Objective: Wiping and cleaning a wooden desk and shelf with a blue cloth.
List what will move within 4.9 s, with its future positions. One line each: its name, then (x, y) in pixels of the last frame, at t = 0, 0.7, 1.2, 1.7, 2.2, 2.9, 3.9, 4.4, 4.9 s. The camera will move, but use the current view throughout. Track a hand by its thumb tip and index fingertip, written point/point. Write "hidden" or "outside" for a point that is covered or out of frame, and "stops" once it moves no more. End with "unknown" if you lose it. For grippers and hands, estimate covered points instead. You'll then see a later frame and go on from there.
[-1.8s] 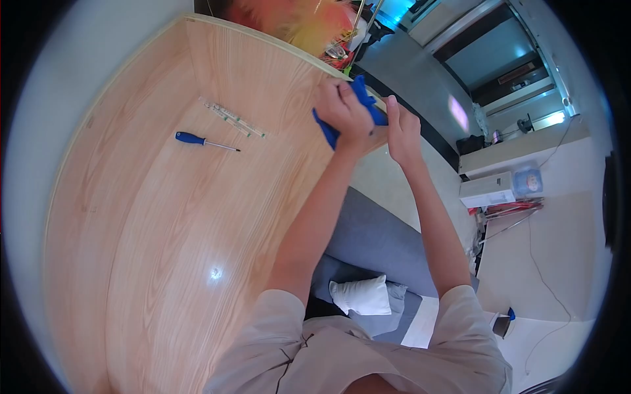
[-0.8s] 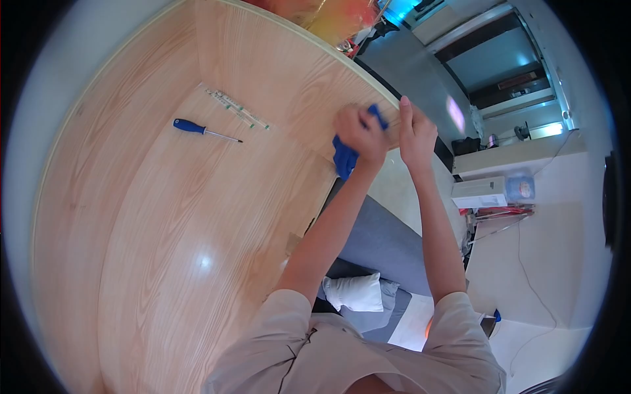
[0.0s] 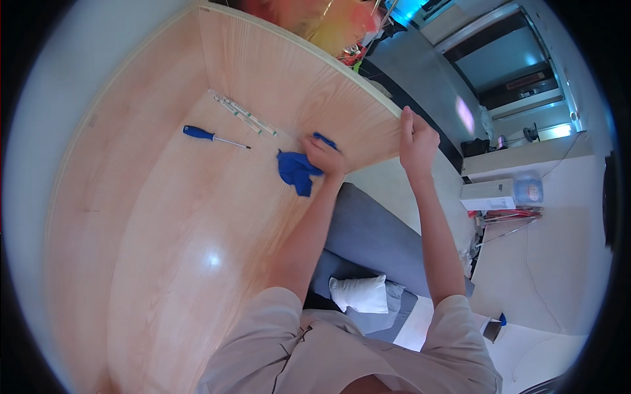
blue cloth: (301, 166) (291, 149) (302, 161) (308, 148) (310, 145) (374, 84) (288, 109) (285, 77) (293, 47)
left hand: (318, 137)/(320, 142) (299, 122)/(299, 125) (243, 188)/(237, 176) (188, 193)/(171, 175) (190, 193)/(173, 174) (186, 196)/(169, 177) unknown
right hand: (405, 108)/(403, 119) (405, 109)/(401, 116) (406, 115)/(409, 119) (293, 163)/(295, 146) (299, 155)/(300, 142) (339, 109)/(346, 97) (282, 120)/(276, 113) (275, 93)/(270, 84) (279, 62)/(275, 52)

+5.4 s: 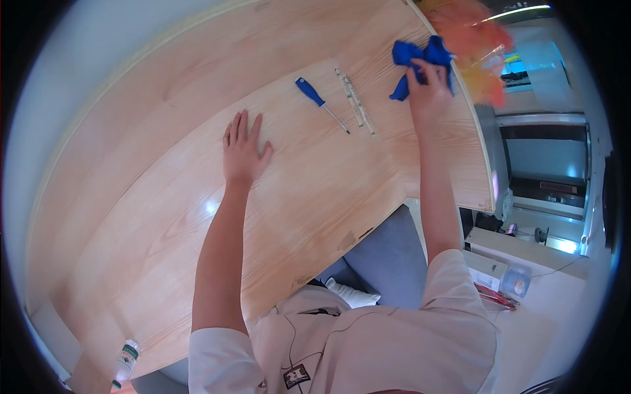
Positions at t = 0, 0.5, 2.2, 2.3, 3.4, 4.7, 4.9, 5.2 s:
blue cloth: (421, 62) (392, 85) (333, 52) (332, 64) (327, 23) (282, 65) (317, 52) (294, 37)
right hand: (410, 70)/(415, 63) (385, 94)/(386, 86) (338, 33)/(346, 38) (337, 41)/(345, 46) (337, 18)/(347, 21) (290, 54)/(297, 57) (325, 40)/(328, 46) (301, 31)/(309, 34)

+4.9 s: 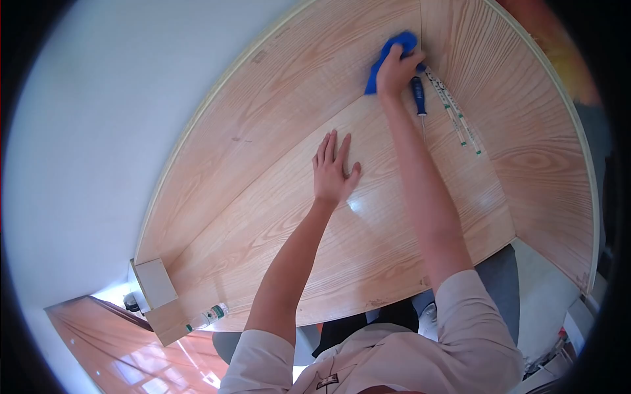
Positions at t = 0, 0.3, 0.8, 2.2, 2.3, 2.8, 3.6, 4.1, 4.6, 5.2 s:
blue cloth: (393, 58) (352, 52) (364, 14) (290, 105) (324, 115) (314, 97) (303, 102) (284, 93) (255, 81) (247, 84)
right hand: (394, 44)/(404, 48) (354, 45)/(369, 44) (348, 18)/(367, 15) (287, 96)/(306, 83) (331, 98)/(352, 92) (302, 99)/(318, 86) (296, 97)/(312, 84) (275, 86)/(294, 73) (248, 100)/(255, 85) (237, 89)/(249, 72)

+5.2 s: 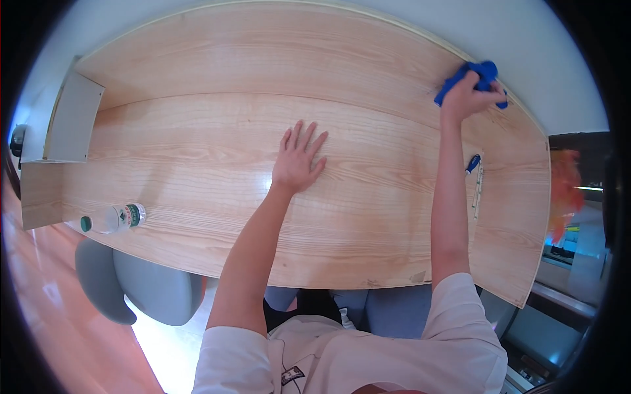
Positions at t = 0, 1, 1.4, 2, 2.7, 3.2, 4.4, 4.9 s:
blue cloth: (471, 81) (389, 105) (409, 65) (427, 92) (400, 96) (329, 85) (259, 122) (286, 114)
right hand: (464, 73)/(480, 81) (378, 112)/(381, 100) (386, 72)/(402, 57) (406, 91)/(418, 84) (384, 100)/(397, 86) (322, 90)/(323, 79) (258, 137)/(256, 119) (287, 95)/(280, 105)

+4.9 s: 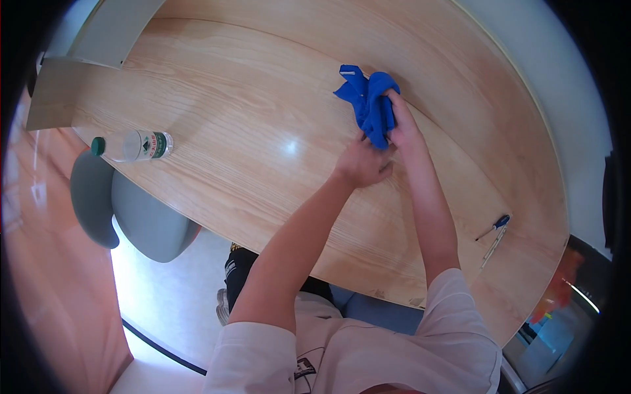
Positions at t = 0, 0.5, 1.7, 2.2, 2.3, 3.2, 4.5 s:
blue cloth: (370, 101) (332, 135) (394, 161) (516, 171) (521, 179) (470, 71) (372, 64)
left hand: (392, 166)/(391, 148) (385, 167)/(381, 144) (367, 179)/(358, 151) (311, 125)/(301, 102) (297, 109)/(279, 83) (289, 112)/(271, 85) (294, 117)/(275, 89)
right hand: (380, 84)/(366, 89) (358, 106)/(335, 115) (435, 147)/(401, 136) (534, 171)/(537, 164) (536, 174)/(543, 175) (453, 68)/(462, 68) (370, 70)/(362, 62)

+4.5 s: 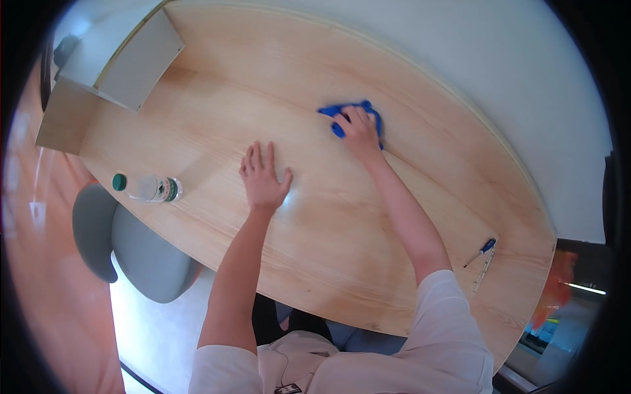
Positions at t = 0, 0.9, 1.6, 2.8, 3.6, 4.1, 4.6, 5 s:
blue cloth: (353, 119) (377, 94) (321, 105) (261, 47) (251, 45) (430, 179) (335, 181) (198, 262)
right hand: (352, 124)/(345, 118) (366, 101)/(360, 93) (315, 112)/(308, 102) (265, 58)/(263, 52) (263, 48)/(255, 38) (421, 178)/(424, 166) (337, 186)/(337, 166) (209, 256)/(193, 252)

